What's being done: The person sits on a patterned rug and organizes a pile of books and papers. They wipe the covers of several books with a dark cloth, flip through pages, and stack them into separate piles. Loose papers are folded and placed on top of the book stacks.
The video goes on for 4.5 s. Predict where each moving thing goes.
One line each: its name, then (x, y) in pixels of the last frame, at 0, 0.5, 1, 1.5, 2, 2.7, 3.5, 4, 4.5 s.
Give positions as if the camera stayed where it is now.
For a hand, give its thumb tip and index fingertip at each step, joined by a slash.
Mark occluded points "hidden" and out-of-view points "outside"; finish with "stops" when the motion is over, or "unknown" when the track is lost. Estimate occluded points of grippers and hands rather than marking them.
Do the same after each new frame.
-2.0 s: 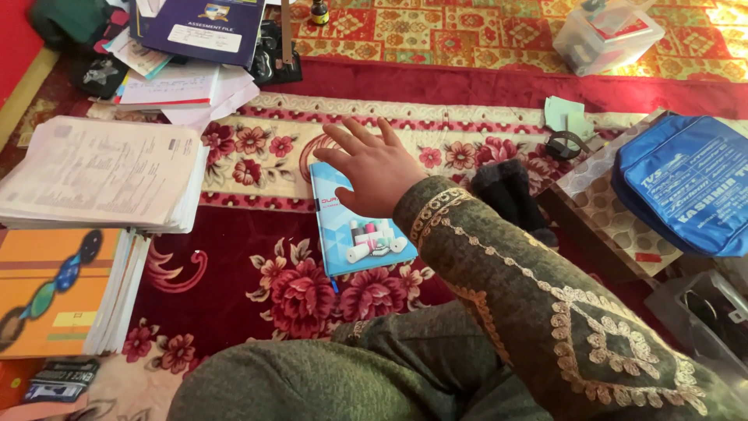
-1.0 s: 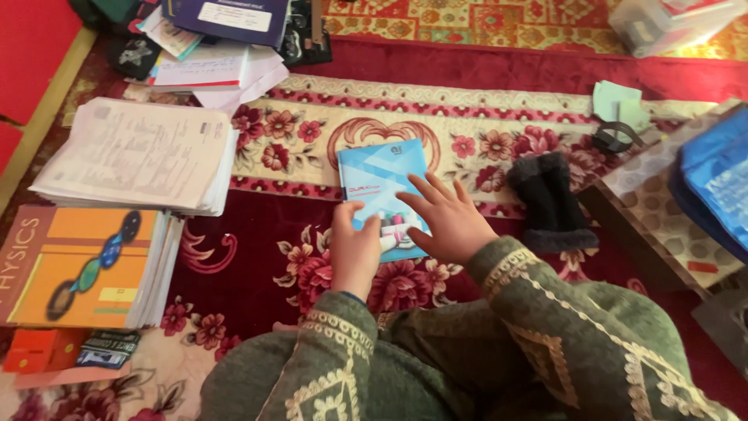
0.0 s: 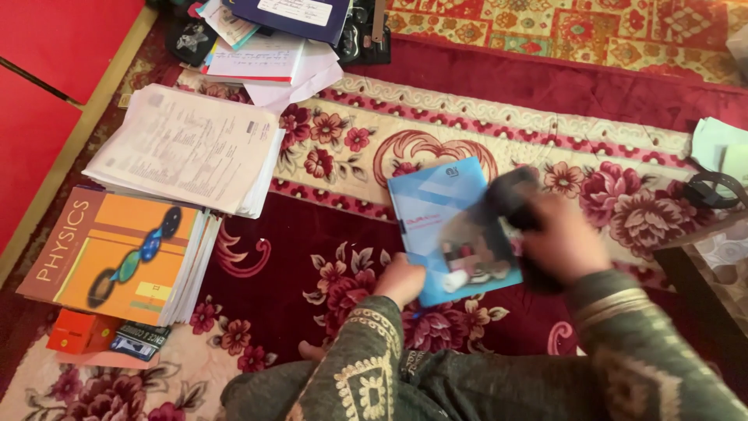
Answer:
dark fuzzy cloth: (522, 216) (460, 178) (442, 220) (460, 255) (458, 177) (517, 249) (603, 238) (495, 233) (421, 219)
left hand: (420, 270)/(412, 263) (422, 226)/(423, 230) (402, 210)/(405, 193) (409, 204)/(405, 179) (416, 208)/(409, 186) (435, 262)/(409, 239) (446, 271)/(453, 267) (387, 243)/(377, 243) (387, 236)/(383, 241)
right hand: (526, 238)/(521, 193) (465, 205)/(461, 173) (444, 251)/(447, 227) (449, 291)/(436, 254) (458, 199)/(468, 169) (507, 267)/(522, 234) (593, 225)/(601, 210) (487, 258)/(492, 222) (420, 255)/(415, 217)

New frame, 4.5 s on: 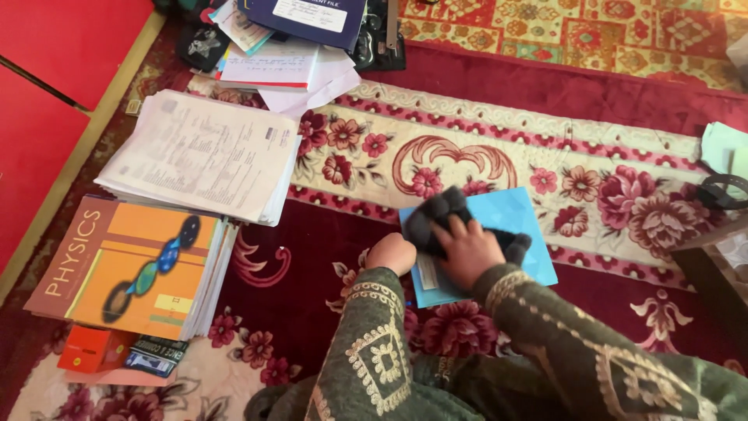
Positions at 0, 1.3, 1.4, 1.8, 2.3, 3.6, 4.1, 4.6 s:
light blue hardcover diary: (477, 247) (486, 248) (486, 249) (482, 252) (524, 263) (95, 267) (115, 260) (130, 257)
dark fuzzy cloth: (453, 228) (480, 251) (463, 266) (543, 224) (614, 257) hidden hidden hidden
left hand: (408, 244)/(401, 249) (421, 255)/(425, 234) (416, 256)/(415, 229) (445, 257)/(418, 228) (495, 275)/(466, 249) (96, 324)/(116, 329) (121, 304)/(111, 326) (139, 303)/(111, 318)
right hand: (440, 263)/(434, 225) (510, 294)/(489, 255) (488, 302)/(460, 268) (551, 245)/(551, 213) (610, 278)/(618, 257) (443, 306)/(430, 268) (448, 298)/(435, 264) (443, 301)/(429, 265)

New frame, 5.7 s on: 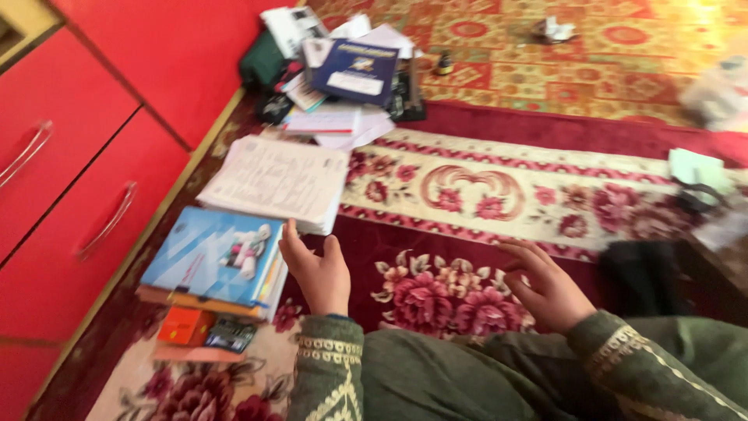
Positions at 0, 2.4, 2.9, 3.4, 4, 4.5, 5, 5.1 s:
navy assessment file: (358, 72) (358, 72) (358, 72) (358, 72) (358, 72) (410, 123) (460, 110) (454, 135)
left hand: (327, 243)/(286, 222) (504, 126)/(490, 97) (446, 138)/(431, 128) (385, 102)/(377, 99) (374, 104)/(370, 102) (406, 121)/(403, 133) (447, 151)/(451, 166) (454, 171)/(450, 189)

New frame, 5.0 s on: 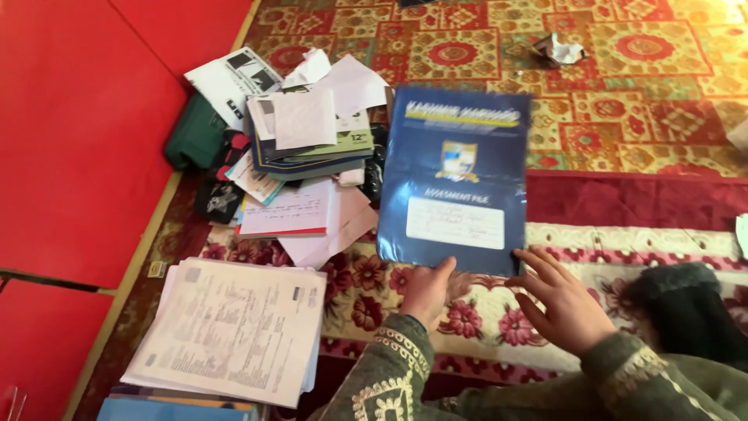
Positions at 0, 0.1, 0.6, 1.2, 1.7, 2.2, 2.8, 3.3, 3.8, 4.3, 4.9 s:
dark fuzzy cloth: (690, 310) (690, 310) (690, 310) (690, 310) (685, 299) (656, 294) (465, 262) (557, 217) (484, 226) (629, 215) (519, 251)
navy assessment file: (456, 180) (451, 205) (439, 225) (452, 235) (465, 252) (457, 230) (502, 247) (497, 262) (501, 256) (522, 198) (496, 255)
left hand: (450, 260)/(456, 274) (461, 282)/(457, 297) (416, 301)/(396, 269) (436, 320)/(414, 278) (443, 304)/(425, 310) (429, 281)/(410, 276) (436, 284)/(424, 273) (428, 290)/(418, 281) (430, 290)/(418, 278) (443, 245)/(443, 247) (447, 294)/(452, 294)
right hand: (515, 297)/(503, 282) (519, 296)/(514, 288) (491, 279)/(499, 271) (493, 282)/(500, 282) (637, 273)/(665, 252) (642, 311)/(663, 273) (479, 275)/(461, 242) (560, 228)/(555, 204) (489, 254)/(478, 223) (624, 219)/(638, 213) (525, 272)/(517, 238)

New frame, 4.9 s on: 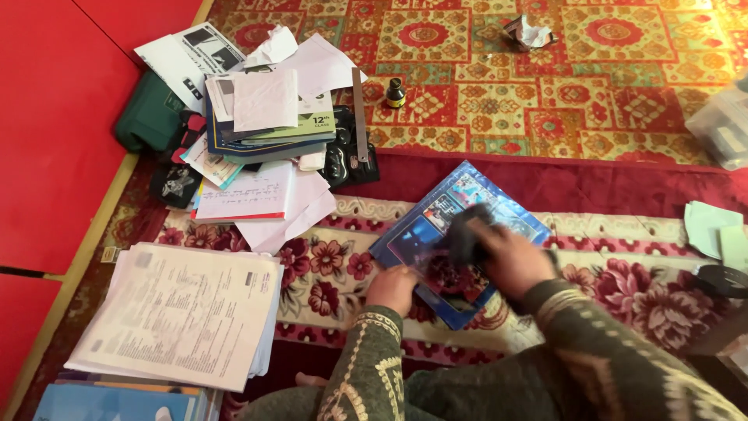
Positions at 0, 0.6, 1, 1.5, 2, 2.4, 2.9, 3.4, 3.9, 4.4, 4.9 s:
dark fuzzy cloth: (477, 240) (533, 217) (578, 258) (665, 284) stops
navy assessment file: (459, 243) (451, 246) (454, 232) (484, 180) (510, 194) (518, 199) (558, 191) stops
red notebook with parrot cover: (242, 209) (242, 209) (242, 209) (242, 209) (242, 209) (242, 209) (242, 209) (237, 188) (229, 204) (403, 237) (400, 265)
white handwritten sheet: (245, 194) (245, 194) (245, 194) (245, 194) (245, 194) (245, 194) (245, 194) (241, 179) (235, 191) (404, 228) (412, 252)
left hand: (412, 281)/(417, 282) (418, 284)/(417, 283) (421, 282)/(430, 265) (467, 253)/(471, 267) (376, 240)/(369, 231) (281, 229)/(280, 225) (287, 213)/(290, 220) (265, 192)/(270, 198) (247, 209)/(245, 218) (325, 253)/(319, 235) (329, 235)/(321, 241)
right hand: (485, 260)/(477, 226) (532, 237)/(532, 203) (581, 256)/(581, 240) (542, 245)/(531, 249) (563, 239)/(566, 225) (541, 232)/(560, 210) (457, 271)/(446, 247) (504, 240)/(500, 226) (476, 258)/(473, 238) (510, 227)/(486, 236) (464, 276)/(480, 268)

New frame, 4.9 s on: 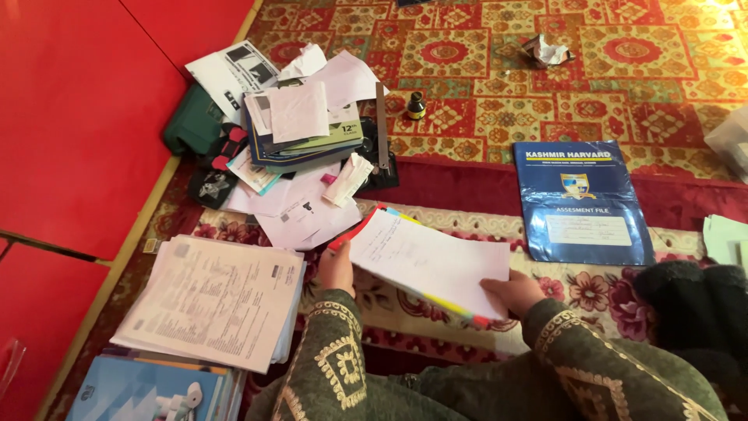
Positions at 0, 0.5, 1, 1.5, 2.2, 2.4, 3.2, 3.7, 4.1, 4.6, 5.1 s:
red notebook with parrot cover: (418, 271) (421, 271) (437, 268) (438, 264) (443, 260) (443, 255) (433, 257) (440, 250) (432, 259) (431, 259) (417, 259)
white handwritten sheet: (430, 260) (500, 206) (600, 195) (587, 196) (576, 200) stops
left hand: (351, 240)/(342, 246) (364, 257)/(345, 246) (388, 263)/(355, 242) (388, 263)/(366, 239) (395, 273)/(374, 237) (396, 266)/(389, 234) (433, 278)/(419, 286) (419, 266)/(404, 266) (410, 264)/(401, 265) (396, 258)/(389, 253) (370, 252)/(357, 252)
right hand: (481, 285)/(497, 279) (535, 254)/(542, 254) (590, 253)/(588, 247) (585, 248)/(588, 246) (612, 271)/(621, 272) (654, 290)/(687, 276) (457, 300)/(471, 284) (427, 325)/(419, 291) (446, 279)/(459, 272) (487, 253)/(491, 269) (477, 299)/(486, 295)

